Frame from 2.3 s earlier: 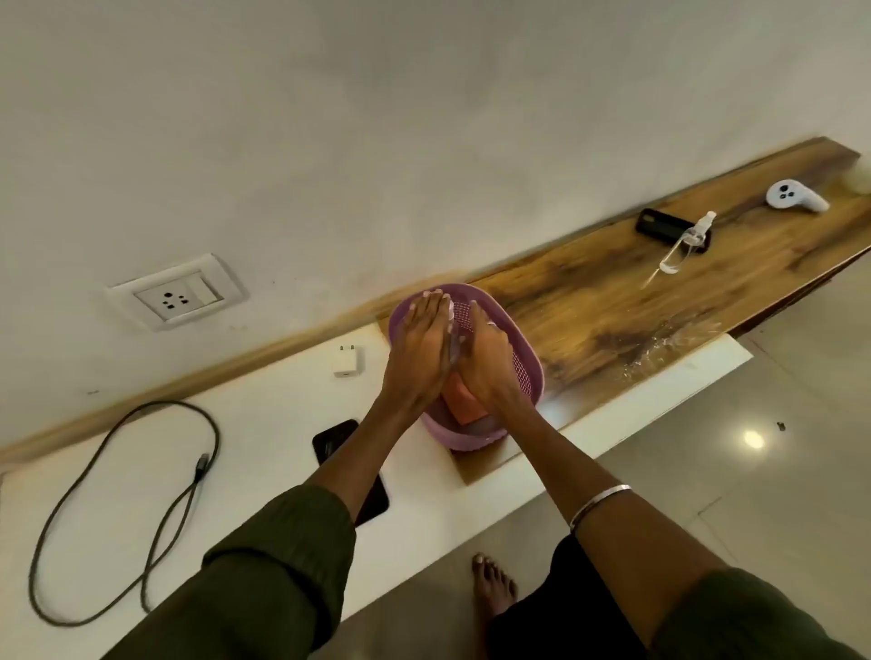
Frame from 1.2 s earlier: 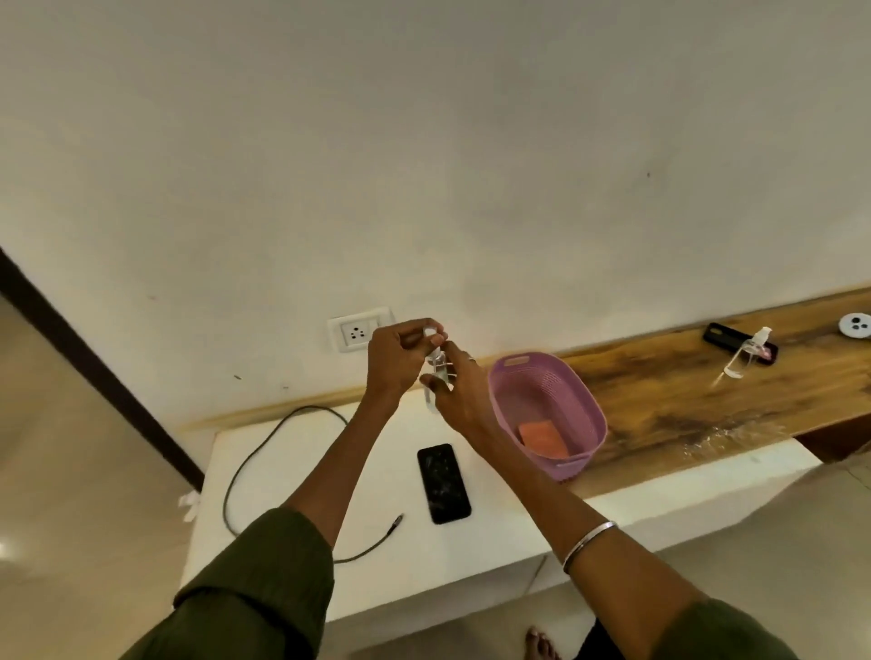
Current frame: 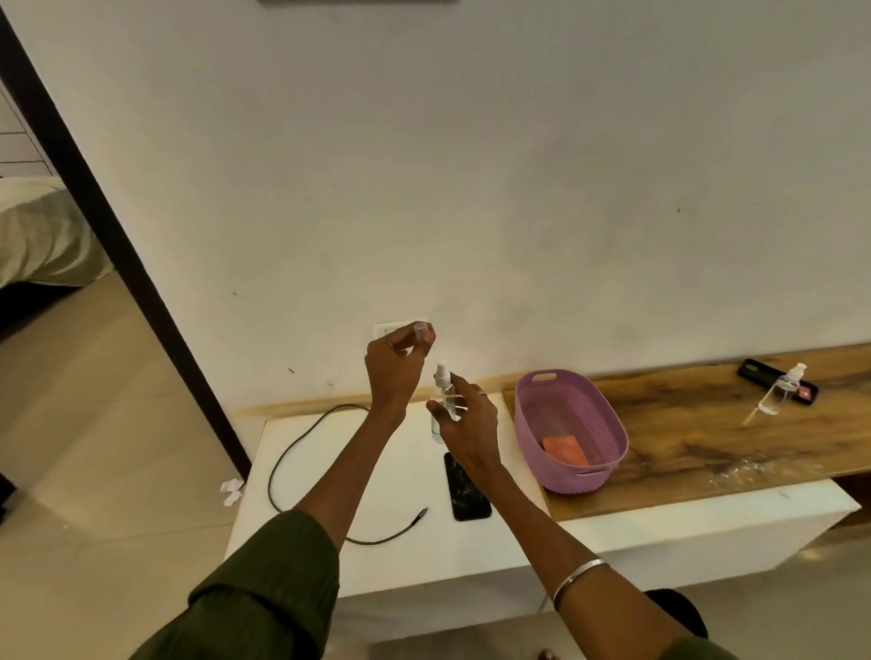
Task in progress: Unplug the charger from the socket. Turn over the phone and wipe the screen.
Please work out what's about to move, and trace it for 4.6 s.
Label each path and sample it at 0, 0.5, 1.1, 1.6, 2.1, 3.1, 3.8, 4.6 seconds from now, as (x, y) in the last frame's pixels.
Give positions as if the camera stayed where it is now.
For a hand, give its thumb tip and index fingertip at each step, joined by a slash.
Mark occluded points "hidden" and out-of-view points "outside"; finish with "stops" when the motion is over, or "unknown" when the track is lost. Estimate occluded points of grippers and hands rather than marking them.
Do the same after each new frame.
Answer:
clear spray bottle: (445, 397) (462, 418) (472, 451) (503, 460) (515, 468) (518, 480) (470, 446) (388, 402)
small clear bottle cap: (421, 331) (411, 420) (395, 479) hidden hidden hidden (399, 452) (378, 367)
left hand: (429, 336)/(425, 329) (418, 428)/(414, 421) (409, 490)/(397, 472) (467, 525)/(452, 450) (464, 525)/(449, 453) (439, 491)/(421, 442) (397, 454)/(402, 448) (379, 363)/(383, 352)
right hand: (429, 404)/(445, 377) (449, 419)/(467, 381) (463, 443)/(477, 407) (485, 456)/(492, 425) (503, 464)/(512, 440) (504, 481)/(513, 449) (450, 442)/(464, 416) (372, 407)/(380, 376)

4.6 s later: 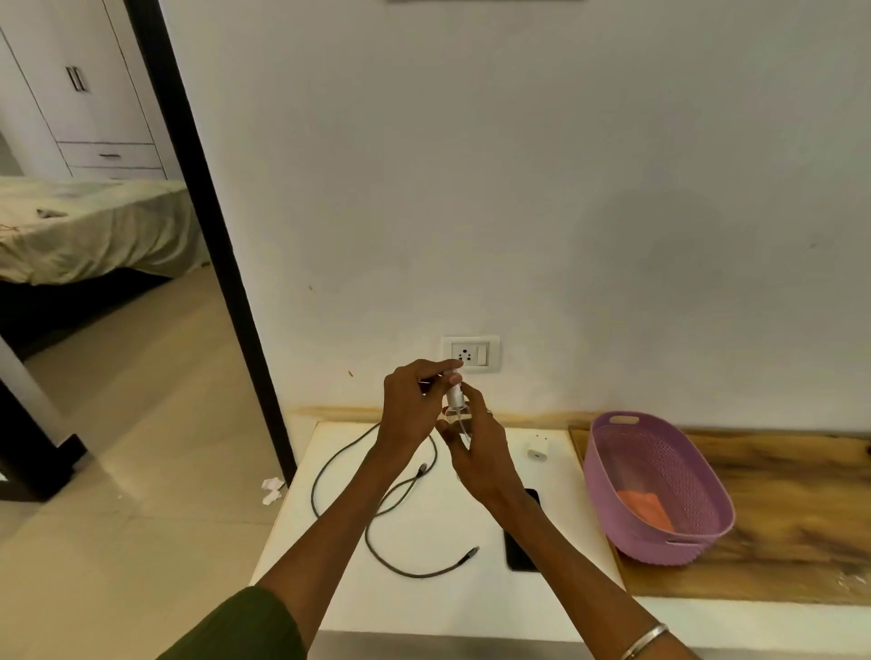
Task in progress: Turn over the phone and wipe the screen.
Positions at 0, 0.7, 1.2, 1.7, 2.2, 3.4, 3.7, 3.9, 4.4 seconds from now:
clear spray bottle: (459, 419) (482, 445) (503, 449) (524, 453) (525, 460) (630, 451) stops
small clear bottle cap: (452, 378) (481, 383) (498, 386) (516, 393) (529, 402) (639, 419) (651, 421) stops
left hand: (454, 375)/(459, 363) (479, 378)/(495, 379) (513, 383)/(507, 377) (515, 391)/(522, 384) (524, 396)/(541, 396) (510, 560)/(489, 483) (518, 562)/(495, 480) (519, 566)/(497, 480) (520, 571)/(503, 481)
right hand: (440, 421)/(452, 389) (477, 409)/(465, 408) (495, 410)/(486, 409) (513, 413)/(504, 411) (523, 421)/(511, 413) (636, 436)/(632, 430) (643, 440)/(636, 434) (642, 444)/(643, 436) (641, 495)/(647, 484)

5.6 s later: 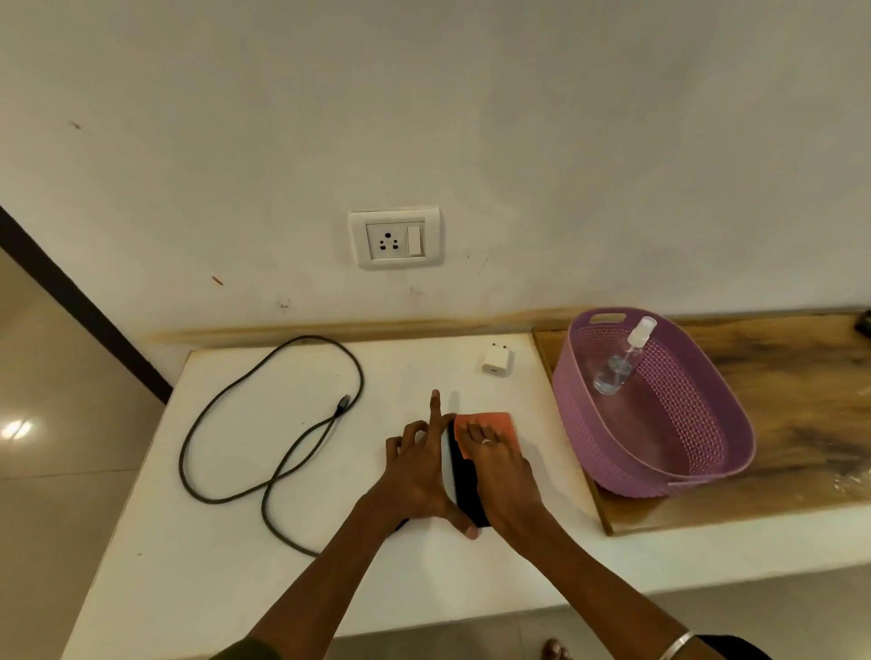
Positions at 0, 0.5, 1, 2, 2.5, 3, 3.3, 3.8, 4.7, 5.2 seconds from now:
orange cloth: (486, 433) (485, 430) (478, 442) (483, 489) (486, 504) (511, 518) (526, 513) (511, 463) (483, 425) (479, 452)
left hand: (483, 529)/(439, 393) (482, 527)/(449, 401) (482, 529)/(451, 405) (481, 534)/(453, 411) (479, 536)/(457, 418) (479, 537)/(455, 416) (480, 536)/(457, 418) (479, 533)/(455, 416) (484, 531)/(457, 418) (486, 533)/(462, 423)
right hand: (470, 452)/(470, 447) (460, 449)/(472, 446) (488, 464)/(460, 440) (474, 522)/(467, 482) (481, 548)/(485, 498) (508, 572)/(489, 506) (530, 548)/(530, 502) (510, 495)/(509, 467) (463, 451)/(469, 431) (459, 500)/(454, 455)

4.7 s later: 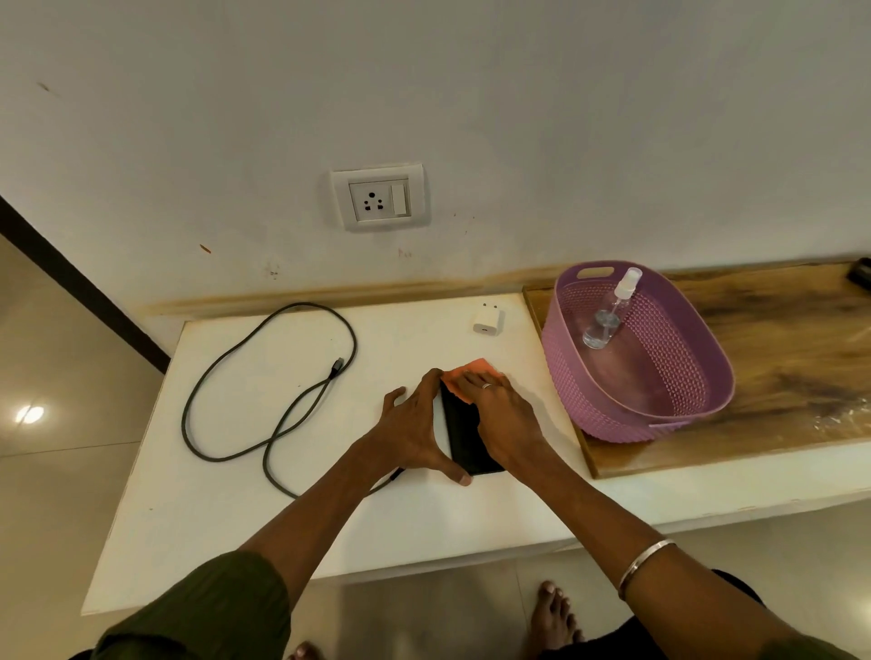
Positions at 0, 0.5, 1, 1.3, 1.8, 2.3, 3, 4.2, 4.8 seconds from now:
orange cloth: (472, 380) (468, 404) (474, 400) (467, 408) (465, 422) (483, 405) (475, 432) (486, 440) (500, 436)
right hand: (454, 406)/(460, 388) (451, 452)/(446, 411) (466, 435)/(453, 401) (485, 435)/(458, 399) (463, 458)/(448, 419) (503, 443)/(465, 403) (486, 471)/(461, 429) (495, 474)/(474, 429) (509, 473)/(493, 432)

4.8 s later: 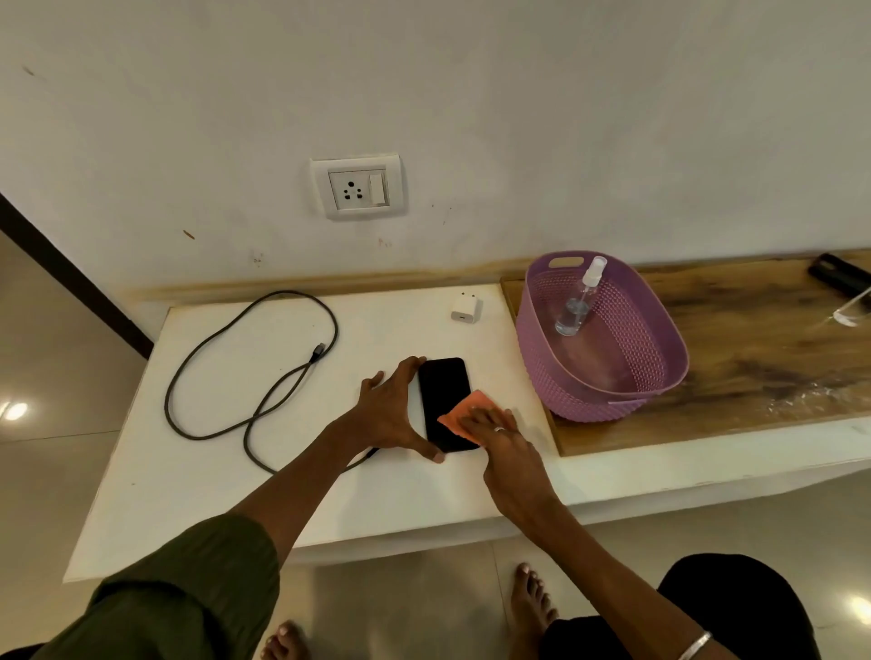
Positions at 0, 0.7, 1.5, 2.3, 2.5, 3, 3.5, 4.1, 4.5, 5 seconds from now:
orange cloth: (474, 416) (470, 446) (456, 361) (454, 371) (463, 373) (464, 392) (448, 429) (470, 434) (451, 364) (431, 373)
right hand: (481, 451)/(467, 412) (490, 483)/(469, 438) (456, 382)/(458, 361) (467, 402)/(462, 357) (468, 407)/(470, 365) (484, 425)/(460, 381) (465, 470)/(444, 427) (481, 467)/(472, 419) (458, 385)/(459, 363) (427, 404)/(424, 370)

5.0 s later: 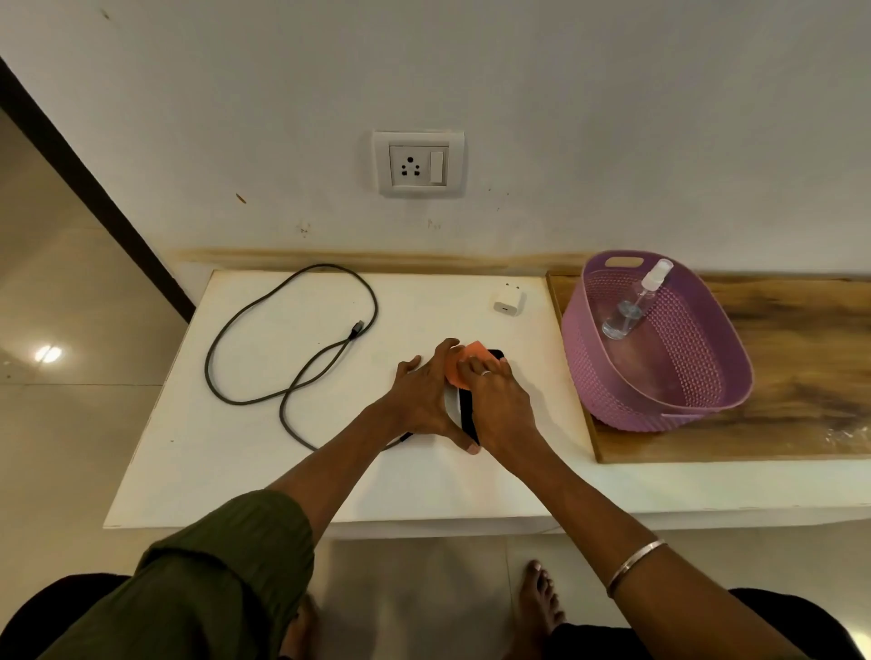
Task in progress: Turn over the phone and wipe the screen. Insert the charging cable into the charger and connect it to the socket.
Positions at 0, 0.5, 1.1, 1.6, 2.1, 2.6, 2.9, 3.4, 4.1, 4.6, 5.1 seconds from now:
orange cloth: (471, 363) (482, 429) (488, 389) (484, 353) (614, 259) (624, 353) (624, 359) (642, 364) stops
white charger plug: (509, 298) (509, 298) (509, 298) (509, 298) (509, 298) (509, 298) (509, 298) (509, 298) (509, 298) (508, 303) (508, 266)
left hand: (483, 448)/(461, 344) (480, 450)/(465, 348) (482, 446)/(464, 351) (482, 447)/(465, 347) (482, 453)/(467, 331) (475, 452)/(465, 332) (475, 454)/(464, 334) (456, 427)/(440, 328) (340, 342)/(334, 346) (333, 335)/(340, 330) (326, 258)/(338, 251)
right hand: (464, 394)/(463, 360) (489, 470)/(484, 426) (479, 424)/(489, 378) (486, 371)/(490, 332) (644, 293)/(639, 244) (629, 355)/(628, 355) (626, 369)/(628, 368) (670, 355)/(654, 342) (530, 295)/(511, 267) (521, 313)/(497, 292) (511, 291)/(510, 256)

